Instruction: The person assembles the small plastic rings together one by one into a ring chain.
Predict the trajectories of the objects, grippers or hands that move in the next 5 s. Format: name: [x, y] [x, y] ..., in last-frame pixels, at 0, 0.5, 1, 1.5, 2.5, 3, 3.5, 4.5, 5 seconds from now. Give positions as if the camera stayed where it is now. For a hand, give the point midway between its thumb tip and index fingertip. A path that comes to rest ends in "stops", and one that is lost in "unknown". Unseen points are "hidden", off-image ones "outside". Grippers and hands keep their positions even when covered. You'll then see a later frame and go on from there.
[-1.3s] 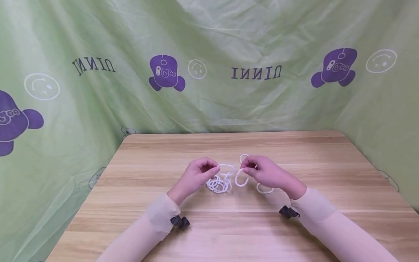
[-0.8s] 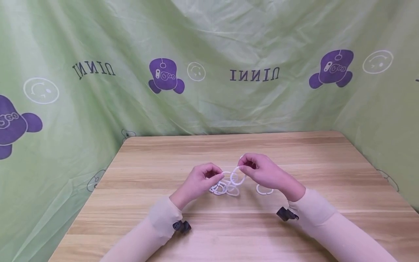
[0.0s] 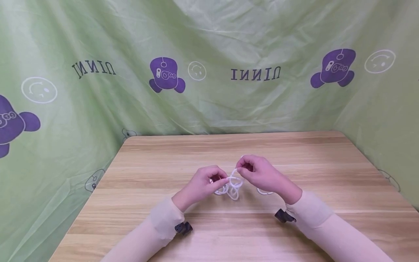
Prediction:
white plastic ring: [236, 178] [234, 171] [230, 170] [231, 171] [231, 173] [232, 174] [234, 177] [238, 180] hidden
white plastic ring: [264, 190] [264, 190] [264, 190] [264, 190] [266, 197] [256, 192] [246, 177] [242, 174] [235, 172]
right hand: [238, 172] [238, 165] [236, 166] [243, 174] [262, 193] [252, 186] [248, 172] [244, 170] [239, 168]

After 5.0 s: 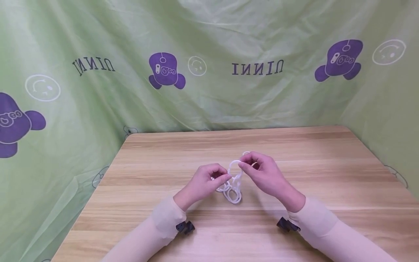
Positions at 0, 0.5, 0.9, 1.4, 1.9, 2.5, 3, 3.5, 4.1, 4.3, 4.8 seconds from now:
white plastic ring: [247, 155] [247, 155] [247, 155] [247, 156] [247, 157] [244, 167] [244, 182] [239, 172] [239, 173] [238, 173] [238, 159]
left hand: [230, 179] [225, 174] [224, 171] [223, 172] [225, 174] [224, 174] [225, 173] [228, 177] [229, 178] [230, 180] [226, 174]
right hand: [240, 165] [239, 166] [251, 152] [248, 149] [248, 154] [247, 162] [245, 175] [242, 167] [241, 167] [241, 167] [243, 153]

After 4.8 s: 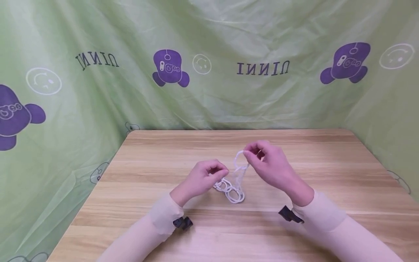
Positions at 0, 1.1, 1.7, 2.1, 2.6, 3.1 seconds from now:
white plastic ring chain: [231, 188] [250, 185] [264, 184] [266, 184] [254, 187] [242, 179]
white plastic ring: [242, 160] [297, 144] [292, 154] [292, 160] [288, 161] [296, 161]
left hand: [228, 174] [209, 179] [238, 196] [241, 197] [213, 182] [188, 168]
right hand: [246, 154] [306, 137] [300, 149] [298, 156] [294, 157] [302, 157]

